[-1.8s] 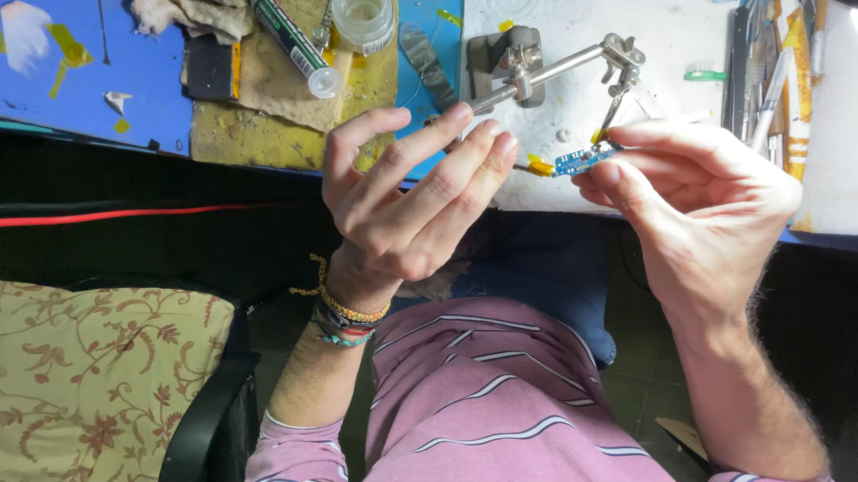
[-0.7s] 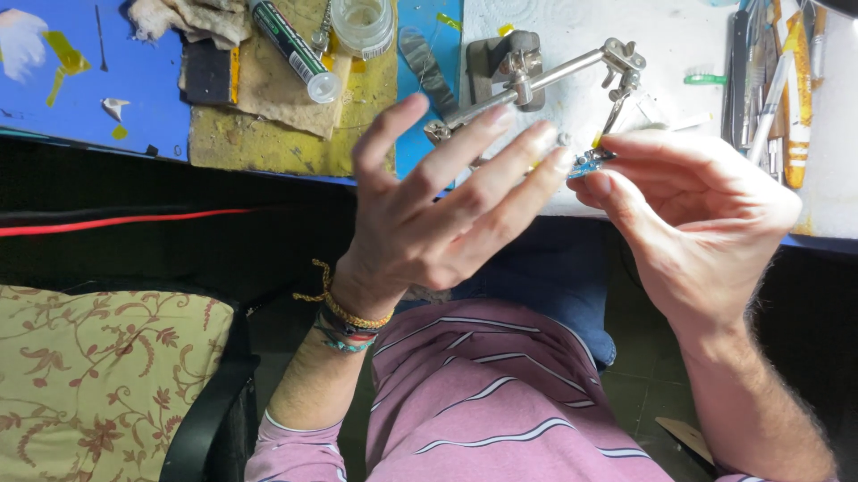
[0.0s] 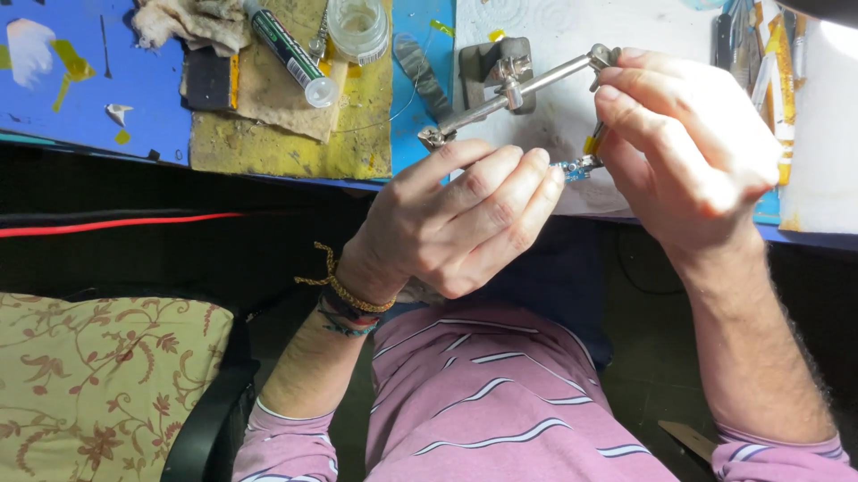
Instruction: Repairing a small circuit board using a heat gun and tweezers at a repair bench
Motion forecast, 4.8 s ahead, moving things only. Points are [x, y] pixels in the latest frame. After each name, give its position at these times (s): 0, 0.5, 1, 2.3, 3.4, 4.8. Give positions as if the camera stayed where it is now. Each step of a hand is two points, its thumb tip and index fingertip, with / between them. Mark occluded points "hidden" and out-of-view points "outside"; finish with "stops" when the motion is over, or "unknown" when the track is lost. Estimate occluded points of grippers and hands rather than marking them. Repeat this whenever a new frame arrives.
left hand: [543, 201]/[555, 174] [540, 214]/[554, 192] [540, 208]/[550, 191] [540, 191]/[550, 174] [541, 186]/[549, 176] [535, 167]/[533, 171]
right hand: [614, 96]/[603, 102] [618, 96]/[616, 117] [605, 96]/[622, 113] [619, 73]/[612, 99] [608, 74]/[610, 99] [598, 75]/[630, 76]

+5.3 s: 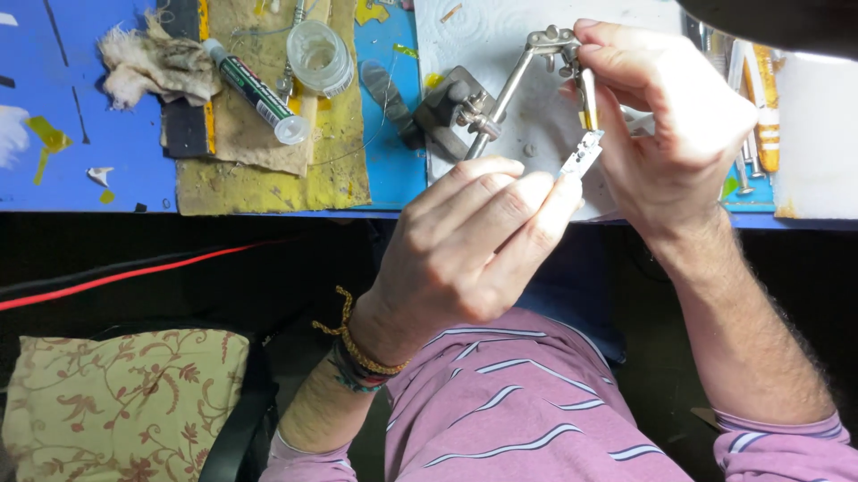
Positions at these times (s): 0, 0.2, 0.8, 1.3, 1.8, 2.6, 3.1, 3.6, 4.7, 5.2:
left hand: [565, 205]/[575, 177] [544, 206]/[559, 192] [557, 203]/[564, 186] [471, 221]/[466, 164] [440, 237]/[457, 123] [507, 270]/[471, 150] unknown
right hand: [603, 64]/[588, 48] [592, 64]/[581, 47] [579, 65]/[574, 47] [651, 51]/[607, 41] [632, 37]/[613, 19] outside [784, 206]/[815, 155] [795, 203]/[851, 137] [782, 210]/[809, 147] [782, 199]/[821, 149]

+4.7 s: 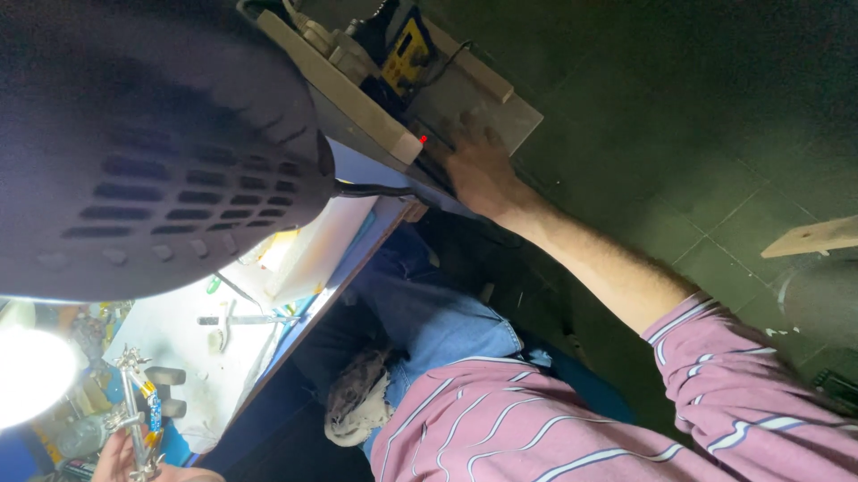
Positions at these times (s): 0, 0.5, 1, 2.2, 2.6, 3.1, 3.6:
left hand: outside/[111, 440] outside/[115, 441] outside/[124, 440] outside/[48, 447] outside/[54, 435] outside/[89, 425] outside/[87, 430]
right hand: [464, 173]/[422, 137] [443, 179]/[423, 136] [449, 174]/[439, 156] [171, 353]/[193, 339] [188, 352]/[203, 343] [184, 357]/[197, 352] [182, 360]/[197, 357]

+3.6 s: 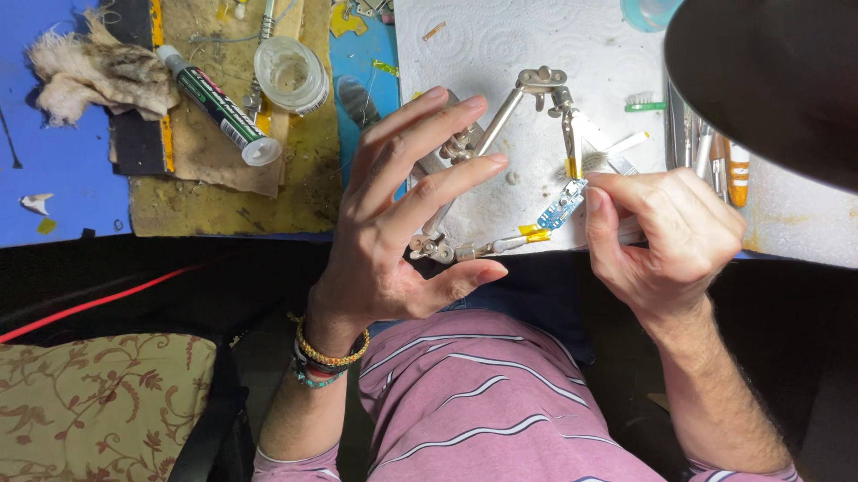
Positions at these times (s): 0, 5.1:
left hand: [498, 274]/[503, 158] [294, 473]/[327, 396]
right hand: [605, 181]/[595, 187] [462, 400]/[401, 299]

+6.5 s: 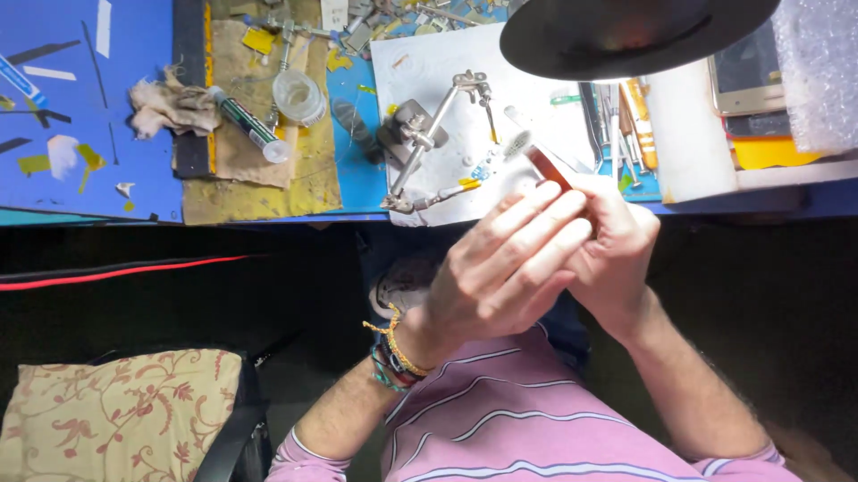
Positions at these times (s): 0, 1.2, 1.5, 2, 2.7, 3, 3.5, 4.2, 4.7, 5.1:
roll of amber Kapton tape: [552, 174] [559, 166] [555, 167] [485, 258] [405, 363] [330, 422] [316, 431] [324, 412] [394, 357] [490, 321]
small metal scissors: [67, 187] [67, 187] [67, 187] [67, 187] [67, 187] [67, 187] [66, 267] [66, 426] [405, 378] [547, 359]
left hand: [563, 273]/[580, 231] [589, 234]/[576, 199] [566, 231]/[567, 202] [551, 243]/[559, 235] [343, 405]/[387, 347] [290, 392]/[316, 414] [279, 399]/[299, 422] [282, 386]/[304, 407] [365, 316]/[378, 344] [471, 252]/[475, 296]
right hand: [567, 208]/[565, 189] [561, 254]/[556, 223] [568, 252]/[565, 225] [606, 216]/[614, 215] [447, 377]/[435, 355] [224, 370]/[234, 357] [135, 201]/[99, 204] [131, 372]/[127, 391] [526, 363]/[537, 386] [557, 363]/[538, 363]

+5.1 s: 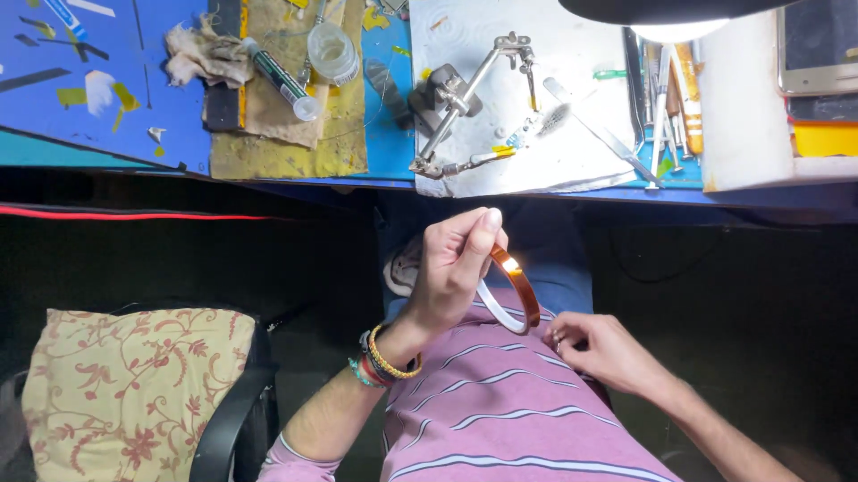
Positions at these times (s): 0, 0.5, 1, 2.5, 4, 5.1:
roll of amber Kapton tape: [507, 288] [501, 284] [557, 268] [529, 299] [520, 394] [378, 381]
small metal scissors: [558, 340] [575, 290] [645, 279] [574, 313] [580, 356] [406, 410]
left hand: [493, 215]/[493, 262] [468, 198]/[488, 246] [506, 222]/[516, 209] [523, 257]/[515, 266] [537, 335]/[522, 334] [360, 310]/[373, 312]
right hand: [567, 346]/[548, 345] [530, 335]/[535, 292] [590, 309]/[583, 275] [527, 340]/[538, 318] [592, 409]/[624, 388] [394, 436]/[397, 422]

